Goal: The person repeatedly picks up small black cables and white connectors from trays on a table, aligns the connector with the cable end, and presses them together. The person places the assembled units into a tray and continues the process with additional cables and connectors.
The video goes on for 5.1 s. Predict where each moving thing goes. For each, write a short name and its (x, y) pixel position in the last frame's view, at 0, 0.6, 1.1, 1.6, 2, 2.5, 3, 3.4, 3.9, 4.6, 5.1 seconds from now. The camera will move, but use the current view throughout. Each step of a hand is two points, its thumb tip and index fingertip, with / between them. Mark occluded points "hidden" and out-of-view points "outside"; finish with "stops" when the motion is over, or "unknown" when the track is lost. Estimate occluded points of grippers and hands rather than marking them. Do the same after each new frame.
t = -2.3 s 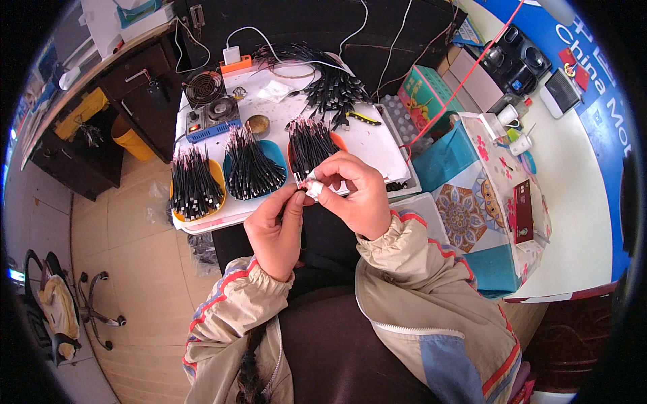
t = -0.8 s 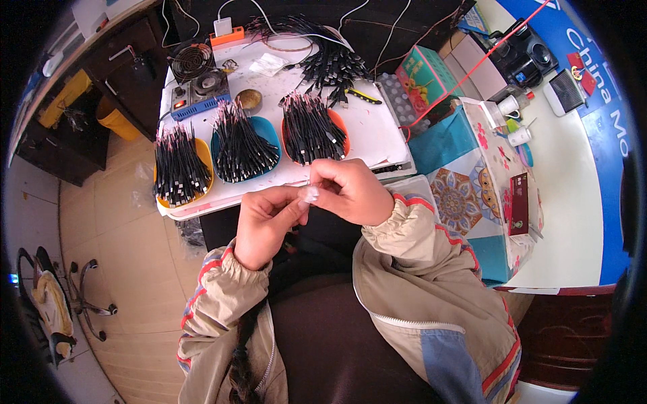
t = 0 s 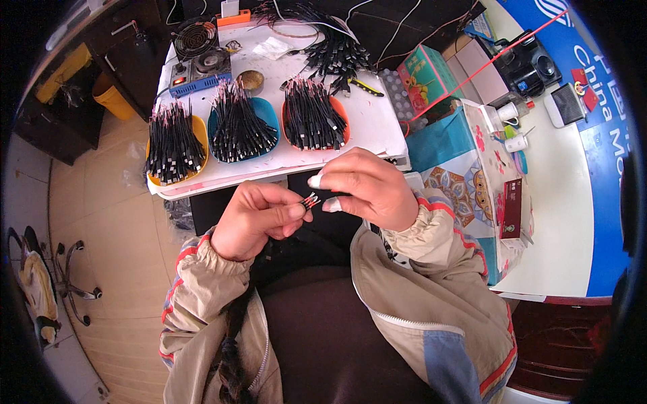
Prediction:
bundle of black cables: (305, 205) (312, 201) (316, 204) (307, 203) (303, 219) (287, 222) (301, 227) (306, 223) (309, 224) (301, 211) (291, 189)
left hand: (301, 208)/(307, 215) (298, 209)/(307, 197) (300, 214)/(312, 200) (301, 210)/(303, 203) (297, 222)/(304, 225) (280, 227)/(290, 223) (294, 231)/(303, 225) (298, 228)/(302, 222) (301, 225)/(304, 219) (295, 218)/(301, 210) (288, 193)/(292, 189)
right hand: (332, 207)/(327, 185) (326, 199)/(322, 193) (328, 207)/(324, 198) (326, 204)/(324, 193) (322, 221)/(320, 202) (342, 179)/(344, 169) (315, 227)/(318, 216) (322, 223)/(319, 209) (327, 217)/(316, 220) (312, 211)/(310, 203) (295, 185)/(298, 180)

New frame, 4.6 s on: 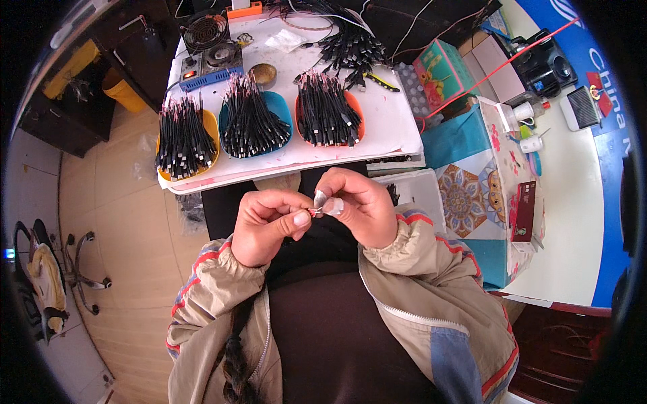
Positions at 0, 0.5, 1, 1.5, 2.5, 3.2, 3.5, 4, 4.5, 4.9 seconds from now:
bundle of black cables: (312, 211) (303, 187) (223, 151) (212, 177) (215, 177) (196, 188) (191, 197) (189, 200) (244, 133) (446, 170)
left hand: (306, 218)/(312, 210) (300, 192)/(304, 187) (266, 64)/(264, 62) (263, 76)/(256, 79) (263, 73)/(255, 75) (210, 62)/(207, 60) (206, 65)/(204, 63) (206, 61)/(204, 59) (239, 93)/(243, 88) (323, 129)/(321, 100)
right hand: (324, 212)/(322, 203) (307, 183)/(310, 178) (300, 198)/(294, 201) (294, 193)/(290, 195) (293, 206)/(290, 209) (296, 208)/(295, 212) (295, 205)/(294, 210) (294, 206)/(293, 210) (298, 176)/(285, 165) (457, 176)/(437, 169)

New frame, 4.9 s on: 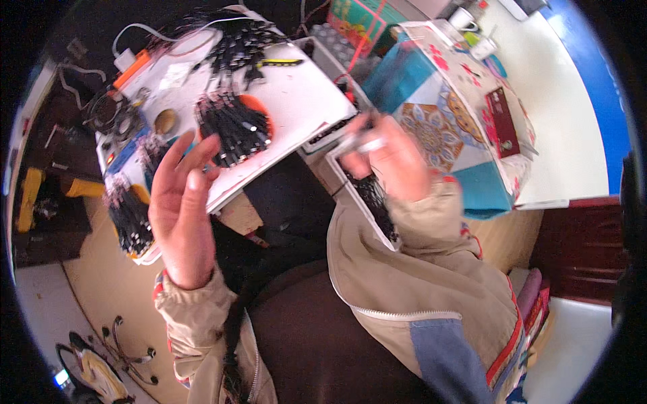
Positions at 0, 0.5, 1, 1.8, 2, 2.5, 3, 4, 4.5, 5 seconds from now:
bundle of black cables: (358, 137) (383, 153) (363, 191) hidden hidden hidden hidden hidden hidden hidden
short black cable: hidden hidden hidden (124, 211) (141, 217) (185, 235) (186, 210) (192, 231) (213, 206) (213, 198)
short black cable: hidden hidden hidden hidden (186, 146) (195, 232) (189, 206) (194, 230) (215, 206) (215, 197)
left hand: (197, 174)/(190, 141) (192, 229)/(194, 219) (137, 192)/(130, 194) (128, 220)/(133, 214) (136, 219)/(145, 216) (164, 210)/(168, 202) (184, 212)/(190, 208) (187, 232)/(193, 228) (210, 213)/(215, 206) (210, 203)/(216, 197)
right hand: (373, 139)/(349, 139) (382, 168)/(386, 168) (351, 186)/(358, 184) (190, 147)/(197, 144) (180, 140)/(187, 136) (186, 216)/(187, 209) (197, 197)/(196, 190) (190, 215)/(190, 214) (228, 160)/(223, 155) (247, 103)/(252, 99)

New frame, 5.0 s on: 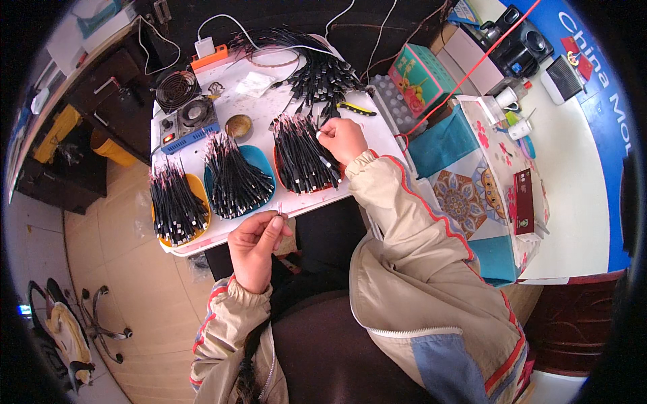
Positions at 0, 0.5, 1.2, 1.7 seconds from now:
short black cable: (281, 216) (260, 190) (285, 203) (295, 219)
short black cable: (283, 216) (263, 190) (287, 203) (297, 219)
black USB cable: (323, 149) (321, 152) (294, 203) (299, 217)
left hand: (277, 220)/(284, 217) (261, 201)/(263, 191) (286, 208)/(285, 198) (285, 221)/(300, 219)
right hand: (318, 136)/(323, 134) (316, 131)/(318, 125) (305, 206)/(301, 196) (307, 202)/(300, 199)

